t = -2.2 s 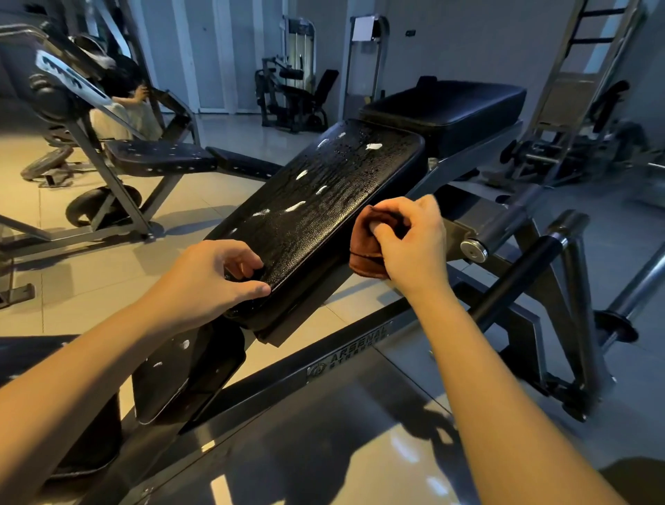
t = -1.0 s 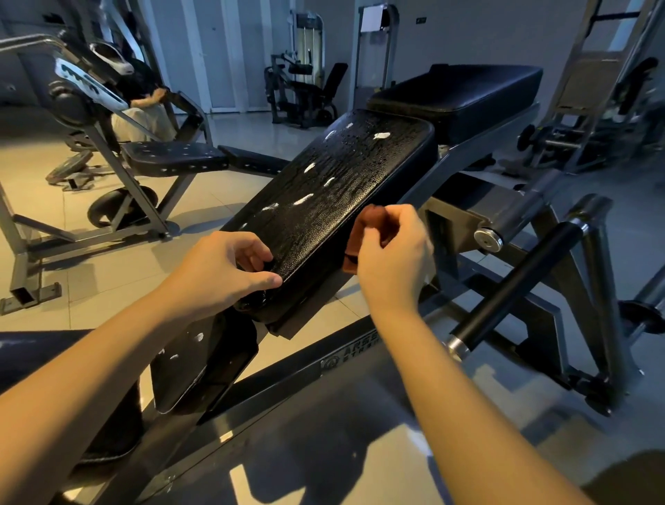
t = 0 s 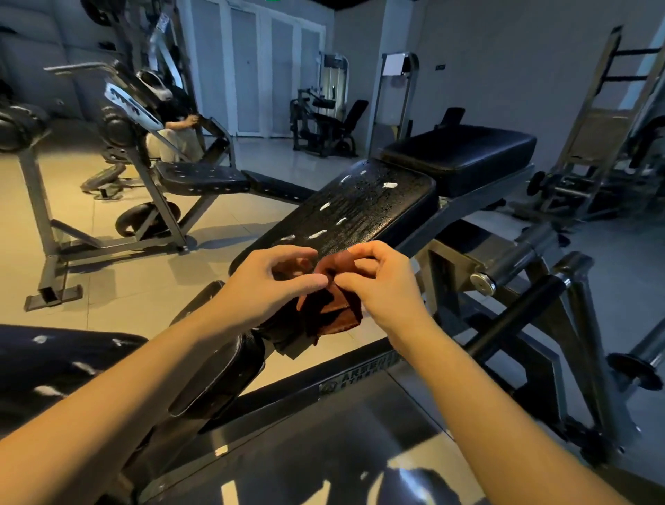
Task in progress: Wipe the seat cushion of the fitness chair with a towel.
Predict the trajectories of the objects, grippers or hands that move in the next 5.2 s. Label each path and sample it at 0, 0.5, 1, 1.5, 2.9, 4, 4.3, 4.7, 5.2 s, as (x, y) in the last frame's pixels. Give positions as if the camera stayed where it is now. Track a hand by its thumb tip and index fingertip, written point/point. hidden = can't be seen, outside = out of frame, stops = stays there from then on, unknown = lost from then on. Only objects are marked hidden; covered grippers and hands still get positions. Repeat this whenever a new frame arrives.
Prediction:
small reddish-brown towel: (332, 296) (289, 283) (250, 290) (241, 240) (252, 238) (240, 246) (260, 293) (276, 284) (279, 280)
left hand: (329, 277)/(322, 253) (292, 270)/(281, 266) (249, 264)/(258, 266) (248, 241)/(250, 235) (259, 237)/(256, 237) (245, 244)/(240, 243) (268, 298)/(269, 289) (284, 289)/(286, 280) (287, 283)/(290, 274)
right hand: (335, 275)/(341, 255) (301, 288)/(309, 261) (262, 295)/(262, 279) (346, 238)/(403, 192) (338, 262)/(410, 205) (342, 264)/(409, 207) stops

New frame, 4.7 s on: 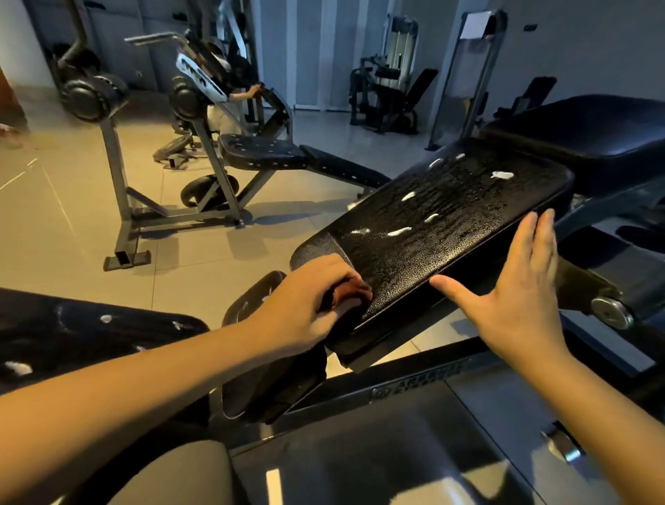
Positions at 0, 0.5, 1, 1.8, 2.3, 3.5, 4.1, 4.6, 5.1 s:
small reddish-brown towel: (350, 292) (354, 287) (374, 289) (313, 227) (336, 232) (383, 267) (368, 268) (345, 265) (330, 262)
left hand: (359, 299)/(363, 288) (364, 292)/(367, 280) (385, 295)/(389, 284) (322, 228)/(317, 227) (338, 220)/(334, 225) (387, 273)/(389, 259) (374, 269)/(376, 259) (353, 266)/(353, 258) (336, 263)/(332, 258)

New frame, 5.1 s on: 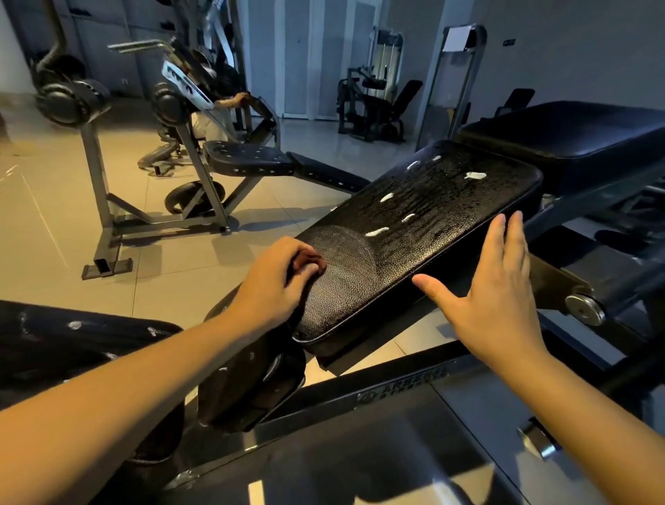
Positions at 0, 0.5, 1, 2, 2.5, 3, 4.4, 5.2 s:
small reddish-brown towel: (308, 262) (297, 243) (314, 239) (327, 231) (315, 226) (297, 230) (304, 246) (335, 232)
left hand: (314, 264)/(310, 258) (302, 242)/(299, 240) (319, 239)/(314, 235) (335, 231)/(331, 227) (321, 226)/(315, 224) (305, 227)/(300, 228) (312, 250)/(307, 245) (342, 233)/(338, 227)

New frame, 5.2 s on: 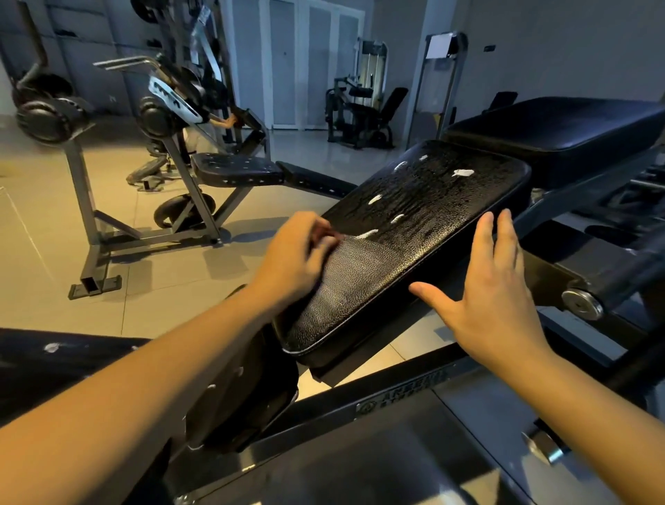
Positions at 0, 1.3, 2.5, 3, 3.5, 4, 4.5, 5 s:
small reddish-brown towel: (323, 237) (381, 230) (311, 223) (323, 219) (319, 215) (321, 213) (350, 206) (355, 213)
left hand: (331, 238)/(327, 232) (385, 236)/(383, 229) (324, 225)/(320, 223) (333, 221)/(328, 219) (330, 212)/(322, 213) (330, 213)/(325, 212) (357, 210)/(354, 207) (363, 216)/(358, 212)

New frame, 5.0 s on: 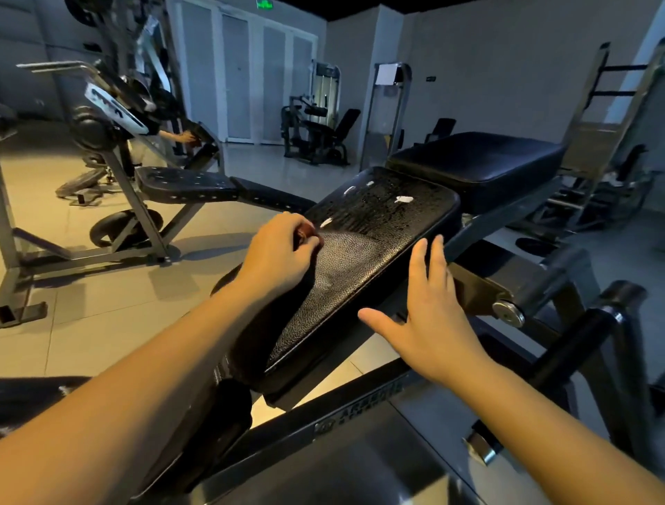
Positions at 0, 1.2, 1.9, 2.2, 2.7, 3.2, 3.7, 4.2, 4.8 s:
small reddish-brown towel: (308, 235) (335, 240) (285, 233) (368, 242) (357, 221) (355, 218) (349, 229) (361, 218) (363, 249)
left hand: (315, 238)/(311, 234) (340, 243)/(337, 234) (294, 235)/(287, 236) (373, 244)/(372, 235) (364, 223)/(358, 217) (361, 224)/(355, 218) (355, 233)/(353, 227) (366, 224)/(362, 217) (372, 254)/(368, 248)
right hand: (360, 309)/(420, 235) (369, 308)/(421, 234) (371, 312)/(421, 234) (376, 310)/(421, 233) (387, 297)/(424, 233) (378, 289)/(444, 219) stops

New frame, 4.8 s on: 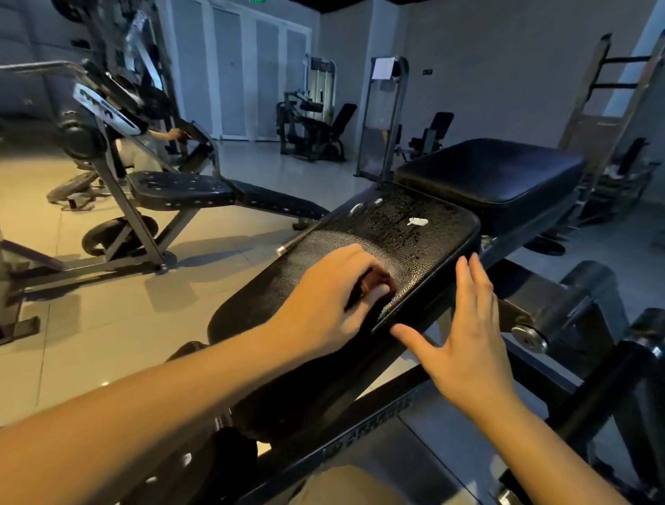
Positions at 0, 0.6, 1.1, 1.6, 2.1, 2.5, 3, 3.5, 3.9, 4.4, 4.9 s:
small reddish-brown towel: (375, 282) (310, 242) (340, 257) (373, 258) (375, 268) (396, 256) (393, 258) (386, 265) (332, 238) (359, 233) (364, 236)
left hand: (385, 288)/(380, 280) (318, 244)/(315, 239) (347, 264)/(340, 255) (380, 263)/(374, 253) (381, 275)/(375, 267) (402, 261)/(397, 251) (399, 262)/(393, 251) (393, 271)/(390, 260) (341, 243)/(336, 237) (368, 239)/(360, 232) (370, 244)/(364, 235)
right hand: (396, 326)/(460, 251) (394, 327)/(459, 253) (401, 317)/(475, 233) (408, 306)/(476, 212) (407, 307)/(476, 212) stops

